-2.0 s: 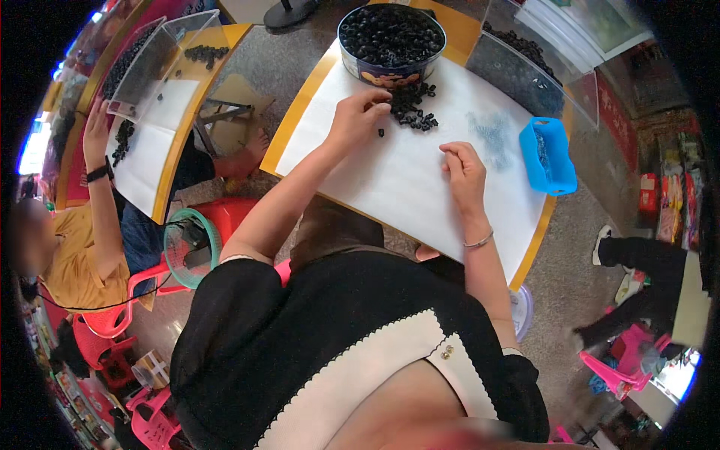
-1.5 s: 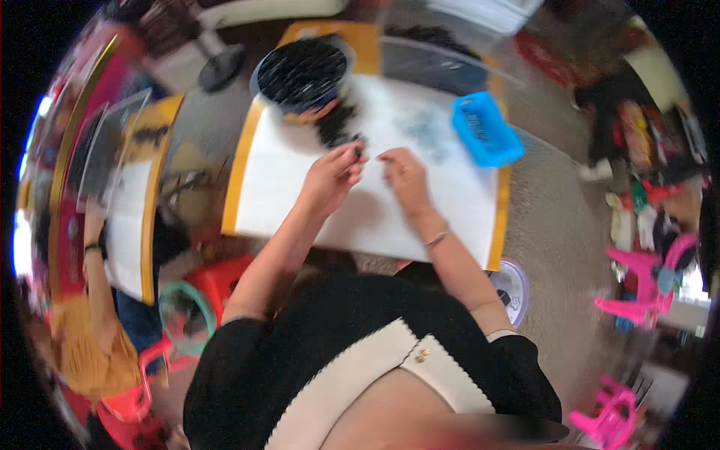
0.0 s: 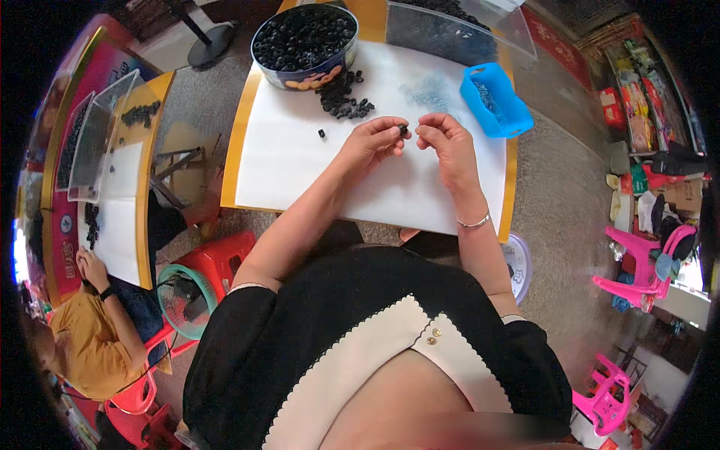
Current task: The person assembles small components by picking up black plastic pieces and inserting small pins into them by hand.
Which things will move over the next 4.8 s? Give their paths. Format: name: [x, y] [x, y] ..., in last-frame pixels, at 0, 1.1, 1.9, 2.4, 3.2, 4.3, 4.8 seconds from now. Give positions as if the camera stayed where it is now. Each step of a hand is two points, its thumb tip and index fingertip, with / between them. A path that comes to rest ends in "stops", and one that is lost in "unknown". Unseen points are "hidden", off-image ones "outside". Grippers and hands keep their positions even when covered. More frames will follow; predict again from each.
round black plastic cap: [403, 130] [402, 128] [401, 170] [400, 164] [389, 128] [397, 125] [399, 130]
small black plastic insert: [322, 134] [322, 134] [322, 134] [361, 101] [426, 102] [403, 125] [403, 131]
left hand: [396, 129]/[405, 125] [395, 127]/[406, 124] [390, 163]/[408, 167] [390, 160]/[407, 159] [378, 125]/[395, 122] [387, 124]/[397, 117] [395, 130]/[402, 121]
right hand: [423, 128]/[422, 122] [407, 120]/[407, 121] [335, 128]/[326, 121] [366, 100]/[365, 100] [435, 107]/[426, 98] [408, 128]/[407, 120] [408, 139]/[407, 133]

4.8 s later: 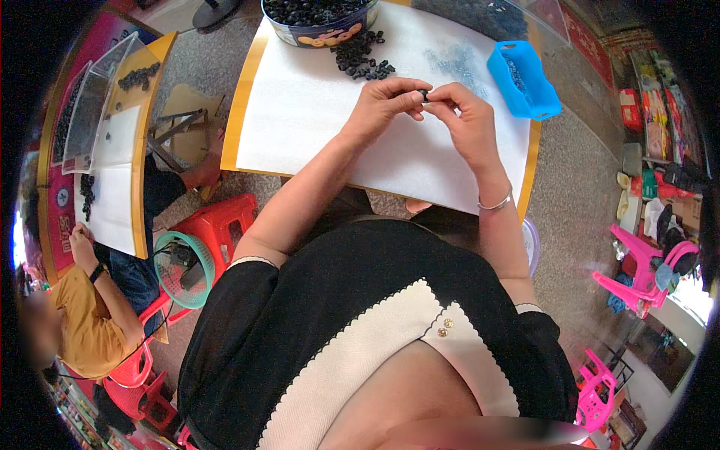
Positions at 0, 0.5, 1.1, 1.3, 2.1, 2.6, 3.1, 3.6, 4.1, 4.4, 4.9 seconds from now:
round black plastic cap: [423, 96] [432, 115] [431, 110] [430, 106] [425, 107] hidden hidden hidden hidden hidden hidden
small black plastic insert: [428, 98] [436, 115] [435, 110] [433, 106] hidden hidden hidden hidden hidden hidden hidden
left hand: [418, 95]/[426, 87] [429, 111]/[431, 79] [427, 107]/[428, 80] [426, 101]/[428, 79] [426, 96]/[441, 92] [435, 103]/[429, 91] [444, 107]/[436, 98] [435, 97]/[435, 95] [419, 96]/[422, 88] [427, 101]/[433, 98] [439, 112]/[440, 112]
right hand: [432, 106]/[432, 100] [436, 124]/[426, 110] [433, 119]/[428, 101] [433, 117]/[426, 98] [415, 117]/[415, 105] [411, 114]/[412, 96] [403, 116]/[402, 108] [414, 110]/[410, 98] [428, 113]/[428, 93] [481, 41]/[483, 39] [454, 32]/[458, 30]

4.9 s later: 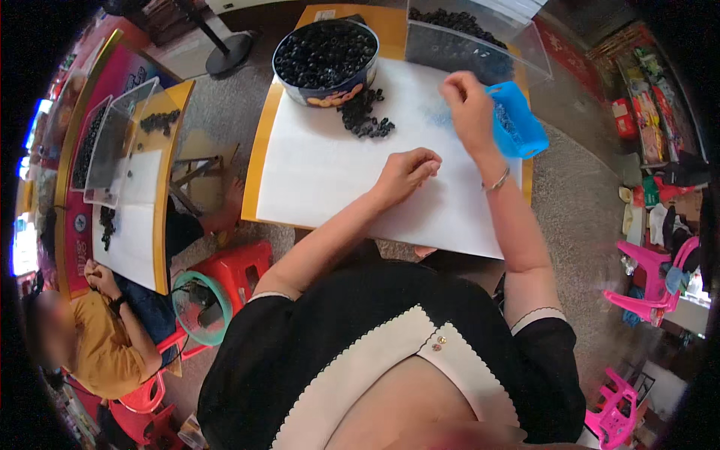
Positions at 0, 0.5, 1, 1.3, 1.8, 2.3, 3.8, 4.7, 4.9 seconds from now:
round black plastic cap: hidden hidden [356, 127] [358, 132] [405, 140] [410, 142] [426, 160] [430, 159] [440, 183]
left hand: [435, 163]/[437, 162] [342, 125]/[340, 117] [354, 136]/[353, 124] [352, 135]/[355, 125] [395, 141]/[399, 135] [401, 140]/[408, 134] [419, 158]/[429, 154] [421, 158]/[430, 150] [429, 181]/[444, 174]
right hand: [443, 86]/[447, 83] [414, 138]/[416, 134] [413, 139]/[415, 135] [414, 140]/[414, 135] [417, 144]/[414, 135] [423, 138]/[420, 137] [461, 143]/[461, 138] [447, 154]/[443, 150] [438, 144]/[435, 139]

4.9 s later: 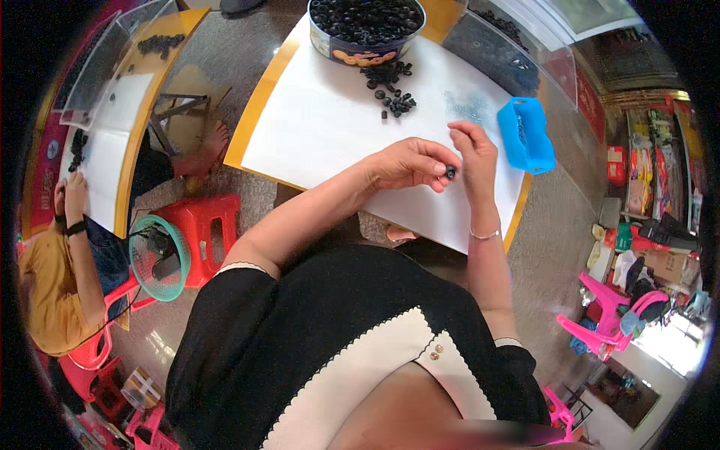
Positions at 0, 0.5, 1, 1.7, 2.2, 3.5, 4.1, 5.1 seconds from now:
round black plastic cap: [450, 172] [444, 184] [436, 169] [431, 161] [430, 148] [439, 167] [430, 153] [425, 144]
small black plastic insert: [384, 115] [383, 114] [473, 112] [512, 130] [501, 143] [444, 170] hidden hidden
left hand: [440, 167]/[456, 165] [435, 178]/[451, 180] [427, 163]/[441, 164] [424, 157]/[436, 155] [425, 144]/[435, 141] [434, 166]/[440, 137] [431, 150]/[433, 134] [429, 137]/[431, 123]
right hand: [454, 134]/[452, 127] [391, 120]/[384, 110] [483, 116]/[467, 104] [521, 141]/[508, 124] [507, 152]/[499, 138] [445, 182]/[441, 157] [431, 165]/[434, 156] [420, 152]/[425, 143]

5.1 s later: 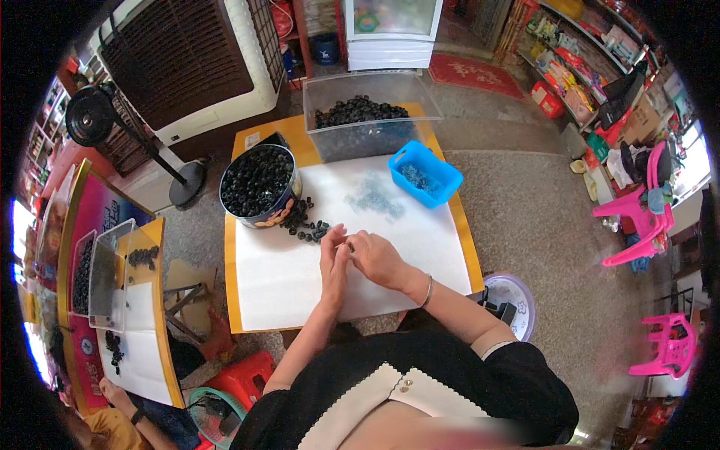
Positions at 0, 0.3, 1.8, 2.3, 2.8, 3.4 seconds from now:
left hand: [346, 243]/[346, 229] [355, 243]/[361, 245] [359, 266]/[373, 275] [367, 261]/[373, 277] [373, 263]/[383, 278] [376, 267]/[386, 267]
right hand: [352, 255]/[351, 246] [350, 266]/[347, 257] [363, 274]/[357, 266] [369, 248]/[349, 260] [380, 249]/[360, 269] [378, 251]/[363, 272]

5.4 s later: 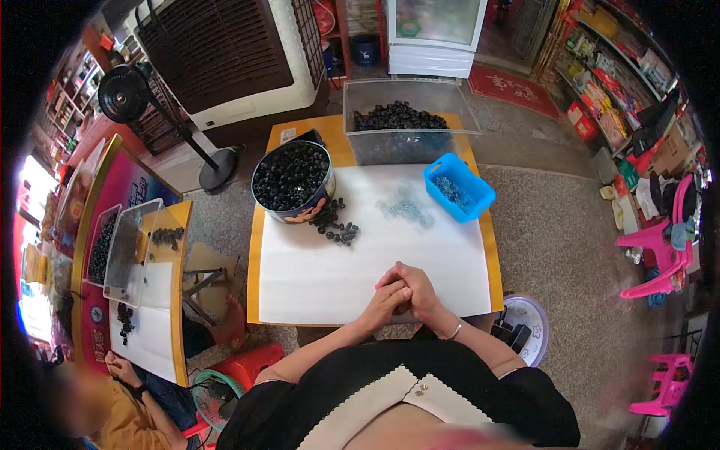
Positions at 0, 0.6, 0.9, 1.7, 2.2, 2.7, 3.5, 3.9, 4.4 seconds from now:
round black plastic cap: hidden [395, 269] [394, 265] [393, 251] [392, 251] [393, 253] [392, 260] stops
small black plastic insert: hidden hidden [398, 267] [399, 250] [401, 250] [400, 254] [397, 262] stops
left hand: [407, 287]/[409, 296] [386, 262]/[397, 265] [390, 264]/[400, 257] [384, 251]/[394, 249] [386, 252]/[392, 248] [386, 255]/[394, 250] [385, 256]/[392, 256] [389, 260]/[396, 264] [390, 259]/[397, 265]
right hand: [400, 262]/[383, 282] [394, 272]/[390, 259] [398, 272]/[392, 257] [405, 255]/[401, 247] [408, 252]/[404, 245] [406, 257]/[403, 249] [402, 264]/[400, 255] [400, 275]/[386, 257] [401, 268]/[390, 255]

